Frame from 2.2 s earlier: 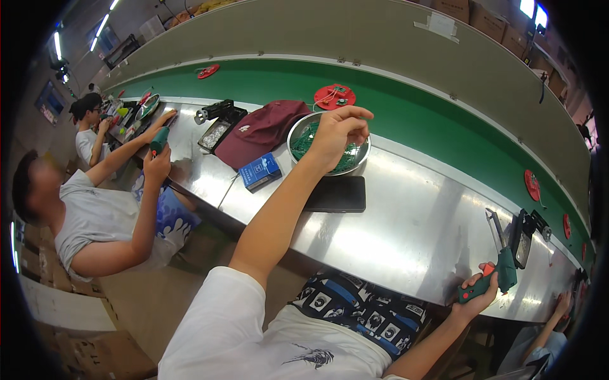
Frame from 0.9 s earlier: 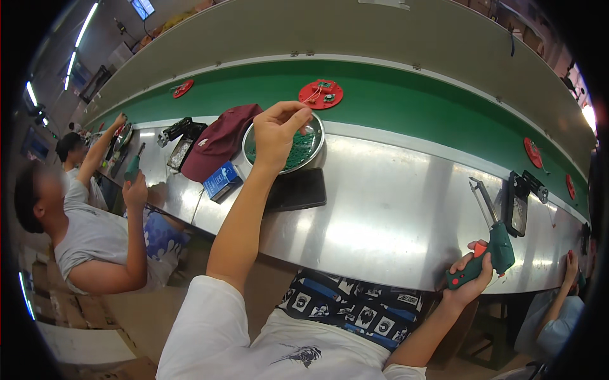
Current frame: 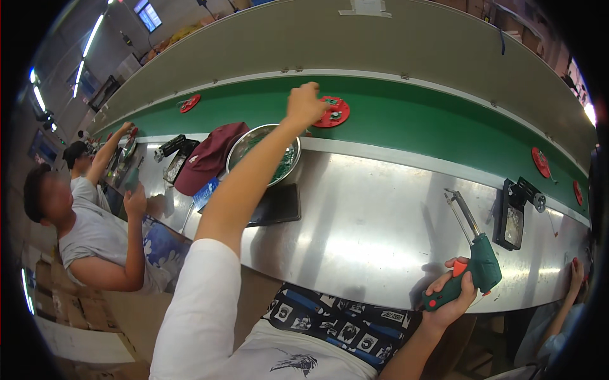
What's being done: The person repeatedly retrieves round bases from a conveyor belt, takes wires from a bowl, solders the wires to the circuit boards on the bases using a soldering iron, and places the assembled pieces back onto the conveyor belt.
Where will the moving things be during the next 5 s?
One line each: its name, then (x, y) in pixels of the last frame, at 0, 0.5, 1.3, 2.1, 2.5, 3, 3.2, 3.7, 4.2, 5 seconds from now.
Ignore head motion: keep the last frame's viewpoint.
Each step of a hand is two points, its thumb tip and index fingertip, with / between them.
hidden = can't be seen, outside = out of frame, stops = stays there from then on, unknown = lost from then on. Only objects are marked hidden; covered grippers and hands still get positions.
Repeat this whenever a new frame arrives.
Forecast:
green soldering gun: (483, 262) (496, 255) (492, 263) (488, 260) (489, 261) (449, 257) (412, 242) (404, 239) (425, 238) (449, 253)
round red base with circuit board: (330, 112) (363, 107) (324, 203) (324, 203) (324, 203) (324, 203) (324, 203) (324, 203) (325, 202) (347, 216)
left hand: (322, 103)/(315, 88) (349, 103)/(355, 91) (267, 143)/(267, 136) (269, 150)/(270, 145) (277, 156)/(276, 155) (321, 202)/(321, 197) (326, 206)/(325, 201) (326, 206)/(326, 201) (326, 206)/(326, 202) (346, 224)/(350, 216)
right hand: (473, 272)/(459, 261) (487, 272)/(469, 261) (482, 268)/(470, 258) (480, 269)/(467, 259) (478, 269)/(467, 260) (427, 273)/(435, 244) (395, 262)/(396, 244) (388, 257)/(389, 245) (406, 255)/(404, 238) (427, 270)/(433, 246)

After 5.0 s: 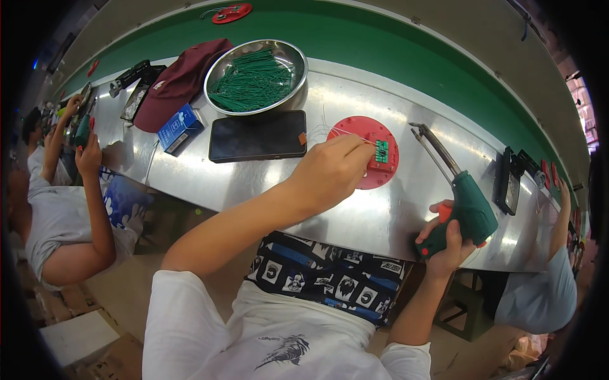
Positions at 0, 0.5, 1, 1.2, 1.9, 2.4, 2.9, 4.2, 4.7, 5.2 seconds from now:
green soldering gun: (472, 207) (466, 226) (453, 228) (452, 225) (470, 220) (477, 214) (496, 224) (493, 221) stops
round red base with circuit board: (365, 152) (366, 150) (366, 150) (366, 150) (366, 150) (368, 150) (381, 157) (458, 68) stops
round red base with circuit board: (232, 13) (232, 13) (232, 13) (232, 13) (232, 13) (232, 13) (232, 13) (393, 171) (352, 158) (352, 158)
right hand: (451, 221)/(453, 197) (444, 242)/(450, 210) (431, 244)/(438, 218) (429, 242)/(433, 221) (455, 236)/(453, 208) (462, 228)/(455, 208) (488, 229)/(475, 214) (486, 226)/(472, 212) stops

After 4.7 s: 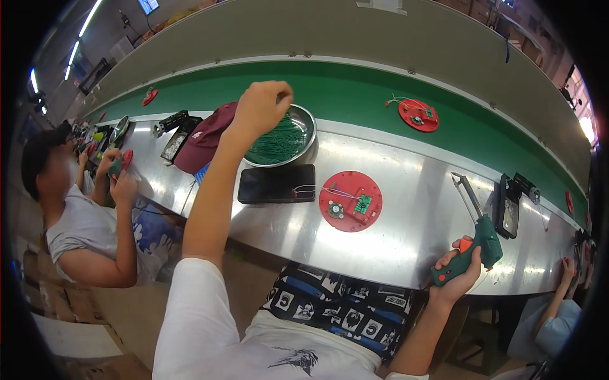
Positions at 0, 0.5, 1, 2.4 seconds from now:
green soldering gun: (487, 240) (487, 239) (488, 241) (436, 263)
short green wire: hidden hidden (301, 111) (361, 203)
left hand: (293, 105)/(292, 103) (283, 121)/(282, 116) (299, 113)/(298, 109) (348, 211)/(353, 204)
right hand: (482, 247)/(466, 238) (482, 247)/(467, 238) (483, 249)/(467, 239) (417, 279)/(419, 259)

